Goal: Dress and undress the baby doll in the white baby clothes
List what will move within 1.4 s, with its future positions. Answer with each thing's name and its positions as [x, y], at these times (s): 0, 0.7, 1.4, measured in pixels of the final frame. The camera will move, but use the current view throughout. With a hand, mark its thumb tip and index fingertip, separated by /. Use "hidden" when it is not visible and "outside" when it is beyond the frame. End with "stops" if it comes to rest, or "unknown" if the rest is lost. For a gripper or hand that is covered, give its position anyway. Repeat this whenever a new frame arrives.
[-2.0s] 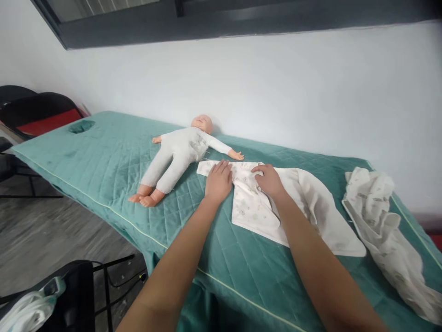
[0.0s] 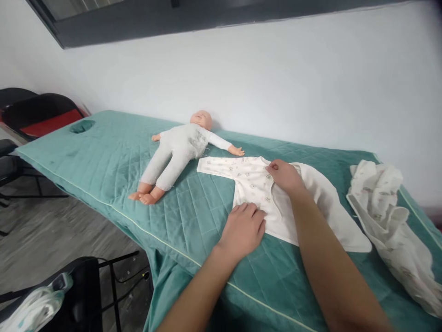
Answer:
white patterned baby shirt: [275, 203] [279, 201] [287, 196]
left hand: [265, 222]/[265, 217] [265, 225]/[266, 221] [232, 205]/[233, 197]
right hand: [268, 168]/[269, 170] [267, 172]/[273, 177] [250, 173]/[247, 172]

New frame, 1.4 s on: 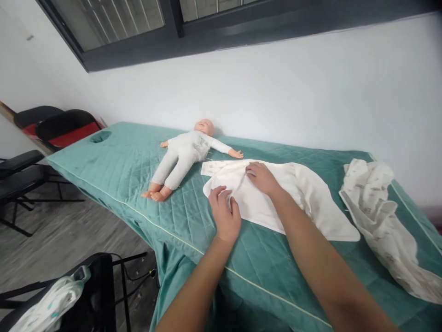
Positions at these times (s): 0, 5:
white patterned baby shirt: [280, 192] [270, 190]
right hand: [249, 173]/[246, 173] [268, 208]/[276, 208]

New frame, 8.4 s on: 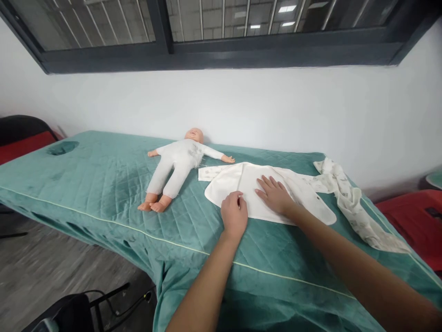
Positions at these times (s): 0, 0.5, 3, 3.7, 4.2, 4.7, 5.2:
white patterned baby shirt: [260, 194] [263, 193] [238, 176] [238, 176] [241, 188] [243, 186] [246, 186]
baby doll: [183, 155] [183, 155] [272, 170] [275, 174] [272, 182] stops
left hand: [239, 200]/[243, 195] [232, 170]/[229, 161] [261, 169]/[251, 165] [256, 177]/[253, 175] [237, 171]/[234, 170] [221, 165]/[225, 166] [231, 165]/[232, 166]

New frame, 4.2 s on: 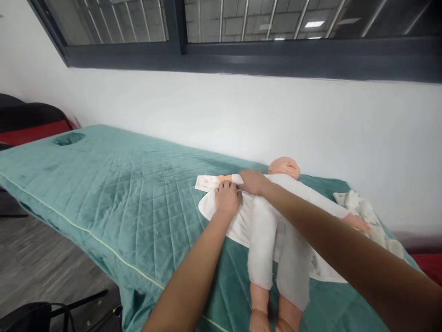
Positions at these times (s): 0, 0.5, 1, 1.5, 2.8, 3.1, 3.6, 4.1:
white patterned baby shirt: [240, 217] [242, 214] [246, 215] [247, 208] [262, 195] [266, 198] [267, 183] [257, 187]
baby doll: [280, 210] [285, 212] [283, 207] [285, 208] [269, 202] [271, 203] [268, 201] [262, 201]
left hand: [239, 192]/[236, 189] [221, 182]/[225, 184] [233, 184]/[234, 185] [228, 180]/[221, 183] [278, 208]/[284, 203] [289, 230]/[301, 217] [264, 196]/[266, 194] [328, 195]/[324, 195]

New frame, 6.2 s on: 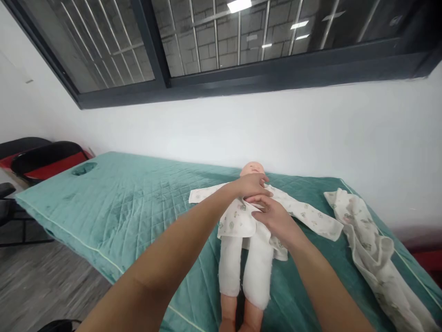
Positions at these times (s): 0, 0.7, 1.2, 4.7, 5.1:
white patterned baby shirt: [245, 214] [253, 204] [247, 210] [252, 203] [252, 202]
left hand: [271, 192]/[269, 186] [250, 179]/[257, 172] [219, 246]/[224, 229] [193, 185]/[189, 180] [215, 186]/[216, 182]
right hand: [254, 213]/[249, 203] [257, 220]/[249, 213] [265, 234]/[264, 213] unknown

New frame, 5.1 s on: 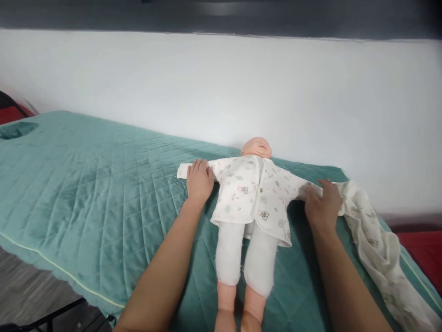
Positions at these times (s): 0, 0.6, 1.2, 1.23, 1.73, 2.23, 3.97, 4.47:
white patterned baby shirt: [254, 192] [254, 191] [254, 192] [254, 192] [254, 192] [261, 187] [297, 215] [299, 220]
left hand: [210, 169]/[211, 164] [212, 168]/[209, 162] [213, 168]/[210, 162] [213, 168]/[210, 162] [222, 167]/[223, 162] [255, 206]/[260, 189] [216, 221]/[210, 213] [211, 228]/[210, 230]

